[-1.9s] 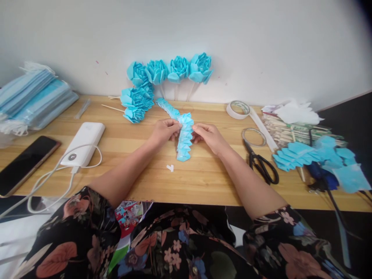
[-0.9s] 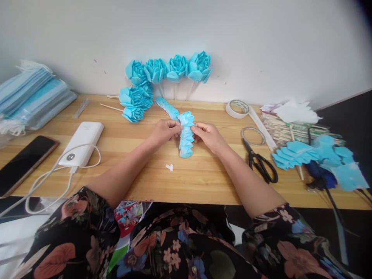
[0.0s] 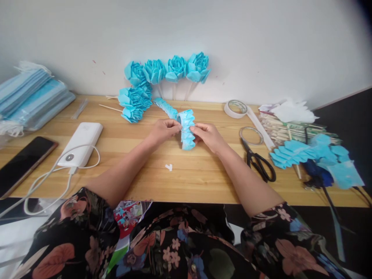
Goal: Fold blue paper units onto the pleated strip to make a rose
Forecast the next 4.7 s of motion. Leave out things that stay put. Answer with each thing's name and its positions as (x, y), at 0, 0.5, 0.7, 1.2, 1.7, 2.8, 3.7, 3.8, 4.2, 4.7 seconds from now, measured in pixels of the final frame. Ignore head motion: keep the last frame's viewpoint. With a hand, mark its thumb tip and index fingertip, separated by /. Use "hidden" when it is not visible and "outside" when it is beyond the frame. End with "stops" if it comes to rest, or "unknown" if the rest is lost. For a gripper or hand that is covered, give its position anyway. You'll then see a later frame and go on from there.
long pleated blue petal strip: (186, 120) (186, 120) (183, 118) (185, 117) (182, 116) (183, 116) (182, 115) (184, 118) (191, 133) (203, 132)
left hand: (183, 127)/(180, 131) (182, 127)/(179, 130) (180, 123)/(176, 128) (184, 129)/(179, 134) (182, 125)/(177, 130) (185, 128)/(178, 134) (191, 131)/(184, 140) (193, 135)/(185, 144) (182, 117)/(177, 132) (171, 108)/(172, 124)
right hand: (188, 128)/(192, 136) (188, 128)/(190, 135) (189, 126)/(189, 133) (189, 126)/(191, 134) (189, 125)/(189, 132) (188, 126)/(189, 134) (199, 135)/(199, 131) (199, 138)/(200, 132) (224, 156)/(221, 153) (252, 157)/(254, 158)

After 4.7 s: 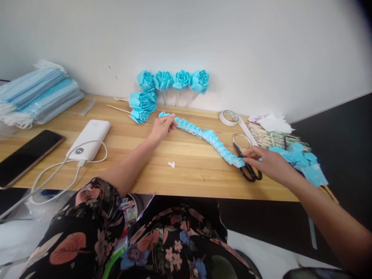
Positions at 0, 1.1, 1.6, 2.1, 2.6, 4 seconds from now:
long pleated blue petal strip: (203, 134) (202, 133) (195, 137) (189, 134) stops
left hand: (177, 112)/(176, 126) (193, 129)/(195, 128) (186, 133)/(187, 135) (190, 144)/(191, 146) (189, 147)/(192, 150) (190, 147)/(188, 150)
right hand: (244, 158)/(245, 159) (215, 131)/(210, 127) (206, 134)/(202, 134) (206, 133)/(197, 137) (204, 132)/(196, 136) (315, 137)/(310, 133)

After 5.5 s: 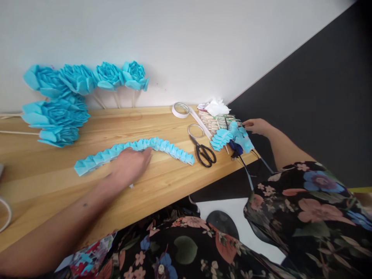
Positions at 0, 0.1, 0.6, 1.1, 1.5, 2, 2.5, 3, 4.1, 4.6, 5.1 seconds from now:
bunch of folded blue petals: (242, 133) (242, 131) (253, 114) (215, 108) (154, 147) (141, 139) (141, 141) (139, 142) (140, 145) (146, 145) (145, 145)
left hand: (145, 155)/(144, 158) (145, 155)/(144, 157) (146, 155)/(145, 156) (155, 150)/(156, 146) (156, 127)/(153, 129) (141, 124)/(137, 130) (141, 134)/(138, 140) (139, 135)/(136, 142) (138, 134)/(136, 141) (128, 134)/(139, 138) (141, 141)/(138, 145)
right hand: (244, 127)/(242, 126) (243, 131)/(239, 128) (260, 108)/(257, 104) (220, 98)/(218, 90) (153, 130)/(147, 116) (147, 136)/(145, 125) (147, 139)/(142, 128) (148, 140)/(139, 138) (139, 142)/(137, 123) (143, 142)/(138, 124) (143, 144)/(140, 126)

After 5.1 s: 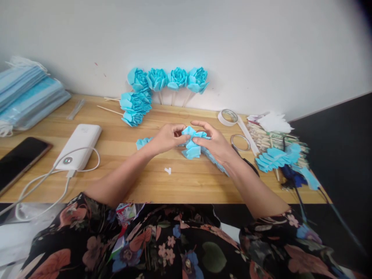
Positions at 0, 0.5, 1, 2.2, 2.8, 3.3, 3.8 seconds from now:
bunch of folded blue petals: (193, 142) (195, 151) (196, 149) (195, 146) (193, 146) (195, 146) (197, 149)
single folded blue petal: hidden hidden hidden hidden hidden (188, 145) (191, 135)
left hand: (191, 137)/(186, 140) (190, 137)/(188, 139) (193, 143)/(190, 145) (194, 138)/(187, 146) (191, 140)/(185, 146) (196, 139)/(188, 145) (190, 125)/(189, 145)
right hand: (192, 140)/(191, 124) (194, 143)/(189, 129) (195, 144)/(190, 127) (194, 145)/(196, 142) (193, 147)/(191, 148) (198, 147)/(192, 152) (197, 141)/(203, 143)

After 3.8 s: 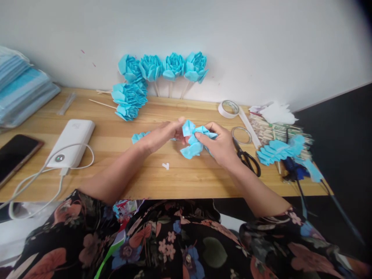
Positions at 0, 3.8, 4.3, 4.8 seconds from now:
bunch of folded blue petals: (196, 143) (308, 121) (294, 128) (303, 147)
single folded blue petal: (188, 128) (177, 117) (177, 117) (180, 119)
left hand: (188, 117)/(187, 139) (180, 122)/(176, 126) (179, 122)/(176, 126) (183, 124)/(176, 130)
right hand: (196, 134)/(202, 137) (295, 131)/(303, 135) (303, 123)/(310, 124) unknown

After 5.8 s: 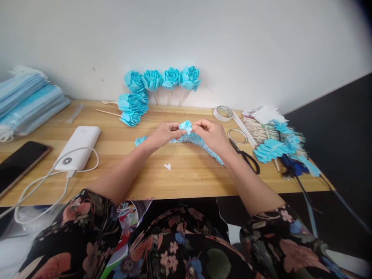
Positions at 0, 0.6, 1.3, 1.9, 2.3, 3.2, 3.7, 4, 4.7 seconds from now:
long pleated blue petal strip: (188, 138) (188, 138) (193, 139) (178, 139) (171, 138) (151, 136) stops
single folded blue petal: (185, 126) (191, 122) (257, 141) (245, 155) (216, 149) (210, 152) (203, 148) (203, 147) (213, 147)
left hand: (188, 132)/(179, 138) (187, 130)/(186, 129) (200, 131)/(200, 133) (179, 133)/(176, 135) unknown
right hand: (193, 127)/(192, 130) (198, 123)/(197, 126) (262, 142)/(261, 147) (251, 157)/(249, 159) (221, 151)/(220, 154) (216, 152)/(215, 156) (210, 149)/(209, 153) (209, 149)/(208, 153) (218, 149)/(218, 155)

